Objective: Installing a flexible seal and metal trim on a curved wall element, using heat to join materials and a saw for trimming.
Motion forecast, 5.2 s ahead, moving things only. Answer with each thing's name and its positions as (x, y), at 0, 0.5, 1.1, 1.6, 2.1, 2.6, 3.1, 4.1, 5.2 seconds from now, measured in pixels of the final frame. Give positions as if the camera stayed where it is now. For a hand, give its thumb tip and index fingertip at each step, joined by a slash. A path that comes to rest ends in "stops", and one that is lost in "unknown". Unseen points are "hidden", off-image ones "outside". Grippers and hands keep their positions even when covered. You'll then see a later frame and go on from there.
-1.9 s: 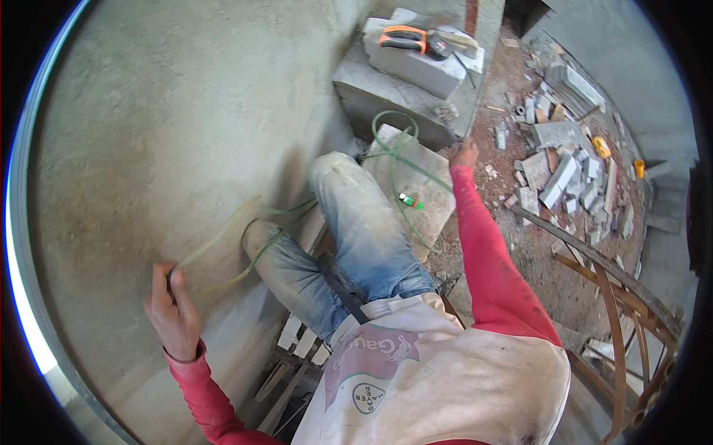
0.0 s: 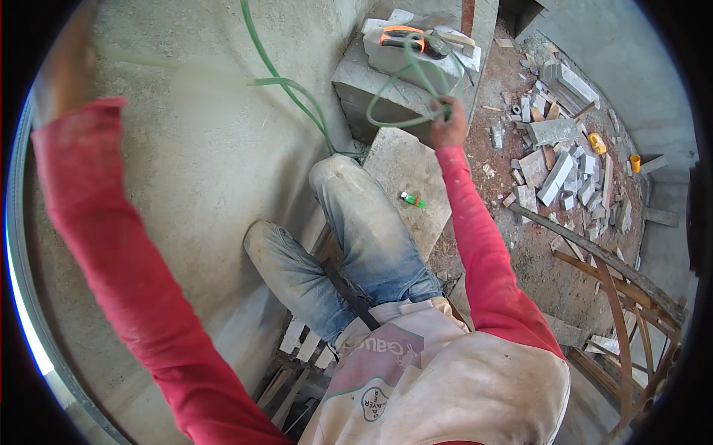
translucent green hose: (312, 111) (279, 100) (276, 82) (343, 85) (375, 103) (393, 124) (392, 127) (397, 130) (372, 165)
right hand: (436, 104)/(443, 100) (557, 193)/(560, 195) (498, 174)/(504, 173) (408, 115)/(416, 97) (410, 68)/(411, 55) (430, 104)/(434, 97) (417, 114)/(416, 103) (411, 102)/(410, 96) (394, 143)/(391, 135)

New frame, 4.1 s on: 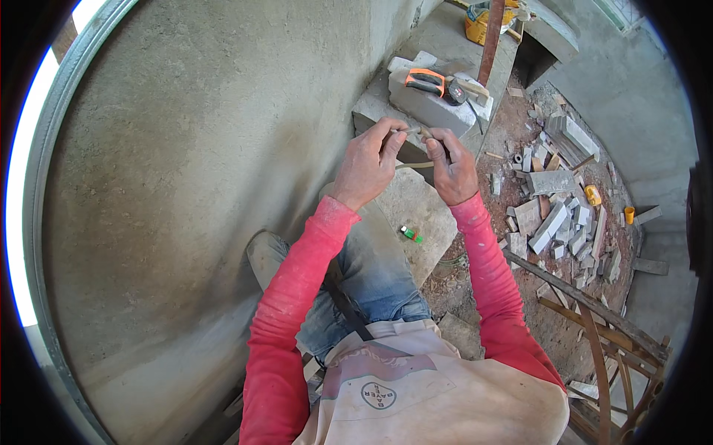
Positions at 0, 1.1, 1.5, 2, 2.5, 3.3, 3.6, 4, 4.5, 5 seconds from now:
translucent green hose: (412, 165) (393, 190) (393, 178) (382, 182) (342, 189) (339, 199) (338, 200) (331, 204) (333, 206) (328, 210)
left hand: (402, 133)/(399, 129) (381, 171)/(380, 161) (373, 181)/(370, 179) (318, 198)/(315, 198) (320, 226)/(314, 220) (322, 230)/(315, 235) (316, 234)/(315, 235) (324, 246)/(316, 248) (321, 266)/(319, 267) (320, 272)/(314, 268)
right hand: (427, 142)/(427, 136) (414, 173)/(411, 167) (400, 193)/(404, 173) (410, 436)/(376, 437) (352, 226)/(336, 208) (344, 232)/(335, 215) (345, 236)/(332, 215) (352, 242)/(345, 225) (343, 260)/(355, 256) (336, 265)/(351, 284)

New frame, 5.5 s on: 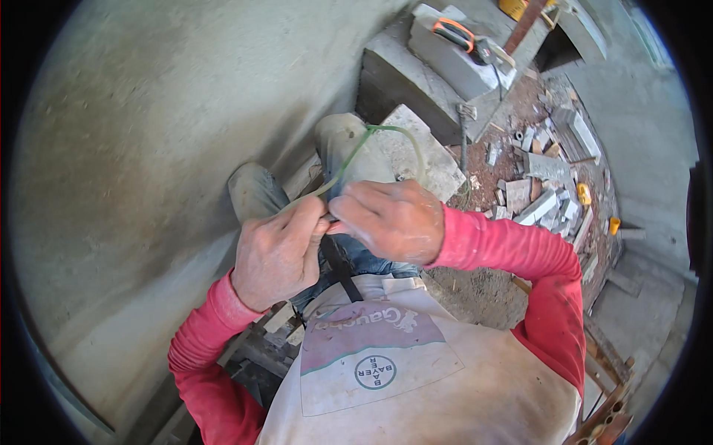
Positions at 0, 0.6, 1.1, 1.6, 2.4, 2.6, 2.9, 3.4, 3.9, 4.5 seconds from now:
translucent green hose: (371, 130) (348, 163) (360, 77) (399, 71) (419, 116) (420, 115) (423, 106) (385, 101) (405, 112) (394, 100)
left hand: (321, 222)/(314, 223) (321, 170)/(324, 158) (288, 24)/(282, 38) (372, 6)/(375, 18) (436, 161)/(432, 154) (425, 167)/(428, 152) (400, 137)/(403, 121) (326, 157)/(322, 140) (318, 173)/(319, 167) (388, 99)/(385, 85)
right hand: (342, 232)/(355, 216) (367, 187)/(362, 140) (382, 117)/(409, 94) (347, 152)/(366, 166) (448, 152)/(439, 152) (444, 153)/(441, 150) (446, 131)/(442, 128) (427, 118)/(425, 117) (443, 131)/(440, 128) (411, 94)/(408, 93)

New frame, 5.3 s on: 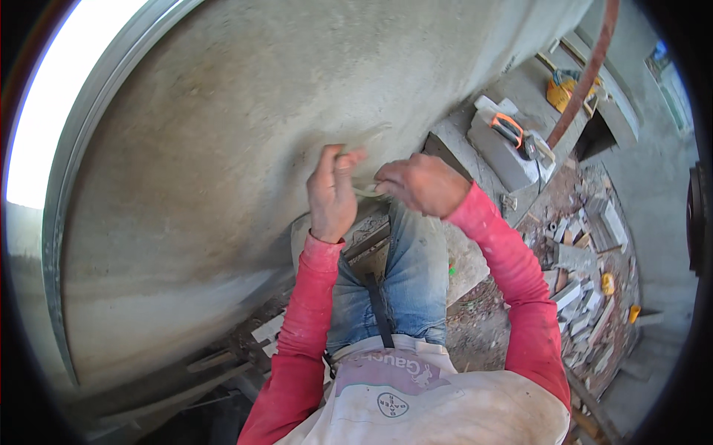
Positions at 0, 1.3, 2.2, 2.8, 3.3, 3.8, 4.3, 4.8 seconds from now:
translucent green hose: (368, 184) (340, 203) (376, 159) (440, 248) (433, 262) (417, 297) (406, 303) (400, 279)
left hand: (342, 153)/(350, 156) (312, 219)/(335, 212) (353, 212)/(367, 213) (437, 230)/(437, 239) (446, 282)/(435, 268) (414, 289)/(398, 259) (401, 288)/(403, 276) (390, 266)/(387, 257)
right hand: (385, 190)/(388, 179) (390, 180)/(379, 137) (447, 122)/(421, 98) (439, 268)/(452, 267) (417, 257)/(416, 249) (413, 273)/(422, 275) (409, 282)/(401, 286) (411, 264)/(411, 260)

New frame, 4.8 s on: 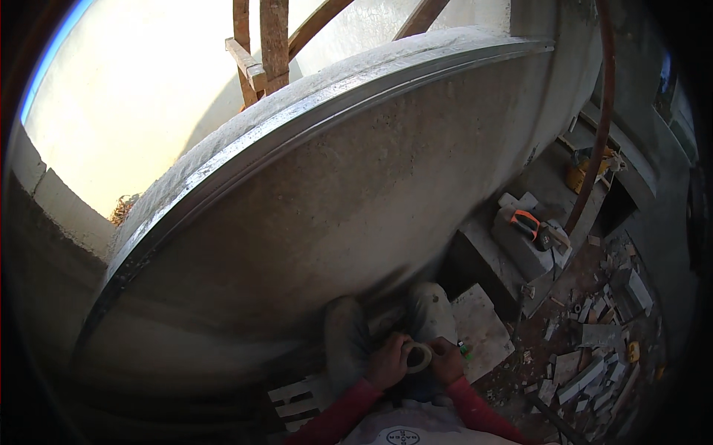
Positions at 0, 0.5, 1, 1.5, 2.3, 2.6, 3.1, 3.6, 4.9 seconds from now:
translucent green hose: (417, 357) (420, 345) (408, 350) (422, 343) (419, 355) (430, 339) (403, 334) (419, 300) (475, 291)
left hand: (409, 345)/(407, 338) (406, 341)/(406, 333) (414, 342)/(412, 334) (435, 331)/(428, 322) (435, 346)/(435, 344) (429, 315)/(423, 308) (404, 313)/(403, 313) (399, 264)/(395, 267) (365, 336)/(361, 322)
right hand: (428, 345)/(429, 342) (419, 350)/(424, 348) (426, 347)/(416, 347) (441, 335)/(438, 334) (430, 351)/(427, 359) (446, 325)/(444, 335) (418, 334)/(421, 348) (422, 326)/(422, 338) (489, 322)/(502, 308)

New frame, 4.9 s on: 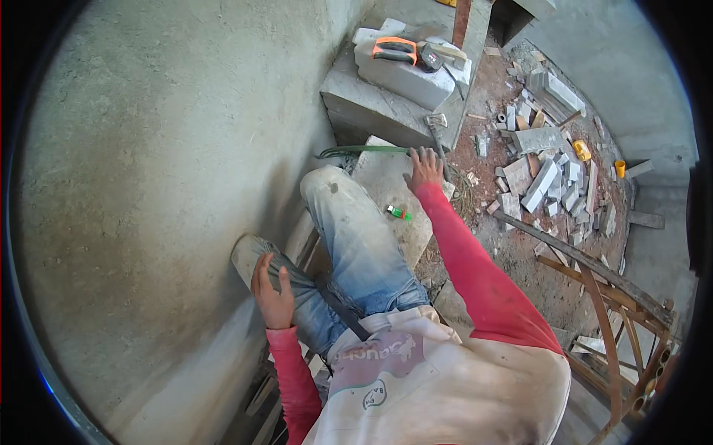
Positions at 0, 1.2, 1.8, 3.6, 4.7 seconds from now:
translucent green hose: (379, 149) (401, 176) (406, 187) stops
green lighter: (399, 212) (399, 212) (409, 227) hidden hidden
hand saw with orange and black handle: (396, 51) (396, 51) (396, 51) (413, 48) (474, 178)
left hand: (284, 269)/(272, 256) (273, 296)/(256, 292) (385, 277)/(378, 263) unknown
right hand: (414, 172)/(422, 152) (442, 210)/(447, 202) (411, 231)/(414, 224) (430, 41)/(417, 49) (477, 135)/(454, 124)

